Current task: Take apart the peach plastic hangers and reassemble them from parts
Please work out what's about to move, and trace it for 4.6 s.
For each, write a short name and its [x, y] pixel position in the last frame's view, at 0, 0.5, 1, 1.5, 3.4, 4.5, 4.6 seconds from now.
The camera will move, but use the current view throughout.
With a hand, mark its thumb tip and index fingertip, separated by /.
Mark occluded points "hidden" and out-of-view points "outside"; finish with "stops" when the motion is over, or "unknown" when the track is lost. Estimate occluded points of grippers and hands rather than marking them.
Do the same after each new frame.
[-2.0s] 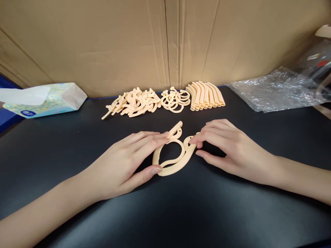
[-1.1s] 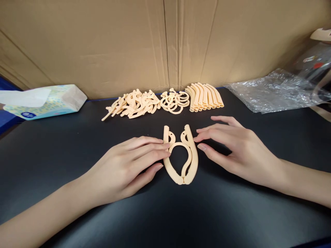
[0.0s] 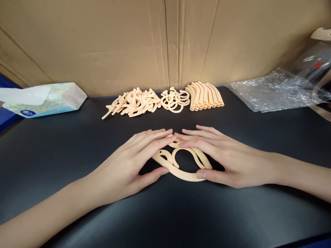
folded peach plastic hanger: [182, 161] [170, 146] [161, 144] [136, 148] [124, 128] stops
left hand: [165, 168]/[177, 140] [164, 160]/[164, 136] [155, 160]/[153, 133] [126, 157]/[128, 136] [111, 139]/[118, 120] [117, 117]/[118, 112] [116, 115]/[116, 111]
right hand: [196, 174]/[178, 147] [195, 166]/[181, 141] stops

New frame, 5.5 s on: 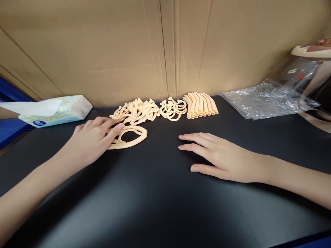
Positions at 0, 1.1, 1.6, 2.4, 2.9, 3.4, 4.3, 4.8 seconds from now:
short notched peach hanger end piece: hidden hidden hidden [114, 111] [142, 126] [177, 146] [179, 148] [179, 150]
left hand: [118, 125]/[120, 124] [119, 130]/[124, 127] [116, 130]/[118, 128] [116, 124]/[111, 120] [136, 137]/[135, 118] [159, 174]/[168, 152] [156, 170]/[168, 155] [157, 170]/[170, 158]
right hand: [192, 169]/[179, 150] [192, 168]/[180, 149] [192, 169]/[180, 149] [192, 169]/[180, 149] [192, 168]/[181, 150] [197, 142]/[189, 137] [196, 140]/[188, 140] [200, 137]/[198, 141]

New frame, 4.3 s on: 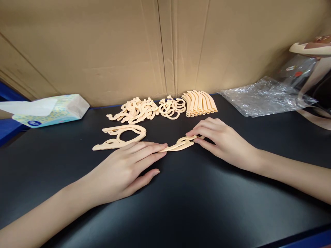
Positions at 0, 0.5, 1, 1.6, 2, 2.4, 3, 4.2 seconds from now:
short notched peach hanger end piece: [178, 147] [178, 149] [181, 153] [181, 149] [179, 146] [176, 144] [173, 140] [173, 142]
short notched peach hanger end piece: [183, 140] [185, 140] [185, 145] [182, 143] [178, 140] [175, 136] stops
left hand: [155, 169]/[167, 154] [156, 169]/[169, 157] [159, 181]/[172, 164] [158, 179]/[172, 153] [159, 176]/[172, 152] [160, 175]/[172, 150] [157, 166]/[166, 146] [158, 165]/[165, 147]
right hand: [196, 138]/[188, 138] [200, 135]/[198, 139] [207, 138]/[207, 145] [206, 142]/[198, 144] [199, 143]/[192, 139] [197, 144]/[185, 133] [196, 145]/[184, 134] [196, 144]/[186, 139]

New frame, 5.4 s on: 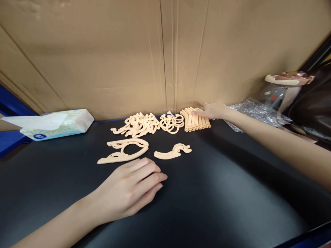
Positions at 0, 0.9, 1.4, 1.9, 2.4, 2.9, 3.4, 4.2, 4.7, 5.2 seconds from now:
long curved peach hanger arm: [205, 118] [206, 117] [207, 116] [207, 117] [204, 124] [181, 173] [178, 176] [181, 173] [183, 170] [183, 169]
long curved peach hanger arm: [202, 118] [203, 117] [204, 117] [204, 117] [201, 123] [175, 168] [173, 170] [174, 167] [181, 165] [181, 164]
left hand: [157, 184]/[166, 181] [158, 182]/[166, 180] [158, 181]/[166, 180] [158, 182]/[166, 180] [156, 177]/[164, 174] [164, 183]/[165, 171] [161, 178]/[166, 174] [160, 178]/[164, 175] [160, 180]/[165, 175] [159, 180]/[167, 176]
right hand: [190, 112]/[203, 109] [201, 112]/[203, 104] [204, 113]/[204, 105] [202, 114]/[203, 107] [200, 118]/[194, 107] [187, 172]/[173, 162] [183, 174]/[176, 170] [185, 177]/[180, 168] [187, 171]/[181, 165] [187, 170]/[183, 164]

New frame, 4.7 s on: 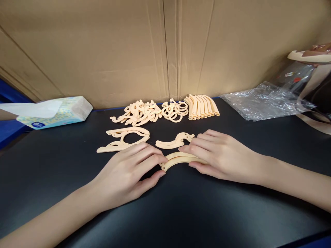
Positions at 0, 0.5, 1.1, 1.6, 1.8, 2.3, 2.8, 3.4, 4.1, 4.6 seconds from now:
peach plastic hanger hook: hidden hidden hidden hidden hidden [176, 106] [179, 105] [176, 109] [185, 151] [185, 157]
left hand: [161, 170]/[166, 165] [160, 170]/[169, 166] [159, 168]/[169, 162] [158, 166]/[168, 161] [157, 166]/[166, 162] [157, 169]/[166, 165] [156, 169]/[165, 166] [156, 167]/[165, 165] [168, 143]/[171, 130] [168, 150]/[169, 142]
right hand: [190, 161]/[184, 154] [191, 160]/[186, 153] [189, 161]/[185, 151] [191, 117]/[190, 117] [184, 108]/[186, 110] [178, 111]/[181, 112] [178, 107]/[179, 110] [180, 116]/[182, 118] [198, 156]/[197, 159] [201, 153]/[199, 158]

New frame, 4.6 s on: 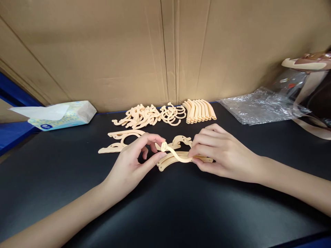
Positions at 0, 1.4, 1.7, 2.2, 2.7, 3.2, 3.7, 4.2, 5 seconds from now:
long curved peach hanger arm: [185, 161] [185, 161] [185, 161] [185, 161] [185, 161] [185, 161] [186, 159] [187, 161] [187, 170]
peach plastic hanger hook: [179, 158] [187, 151] [187, 153] [186, 155] [186, 156] [194, 133] stops
left hand: [163, 151]/[165, 144] [171, 165]/[171, 160] [177, 172]/[168, 169] [178, 181]/[167, 181] [175, 179]/[170, 181] [170, 165]/[168, 167] [168, 163]/[165, 166] [168, 165]/[163, 166] [170, 169]/[167, 165]
right hand: [194, 155]/[193, 159] [194, 146]/[192, 149] [192, 155]/[189, 156] [187, 168]/[182, 164] [186, 165]/[188, 169] [194, 134]/[197, 143] [192, 132]/[193, 138] [190, 139]/[189, 138] [189, 142]/[187, 140]

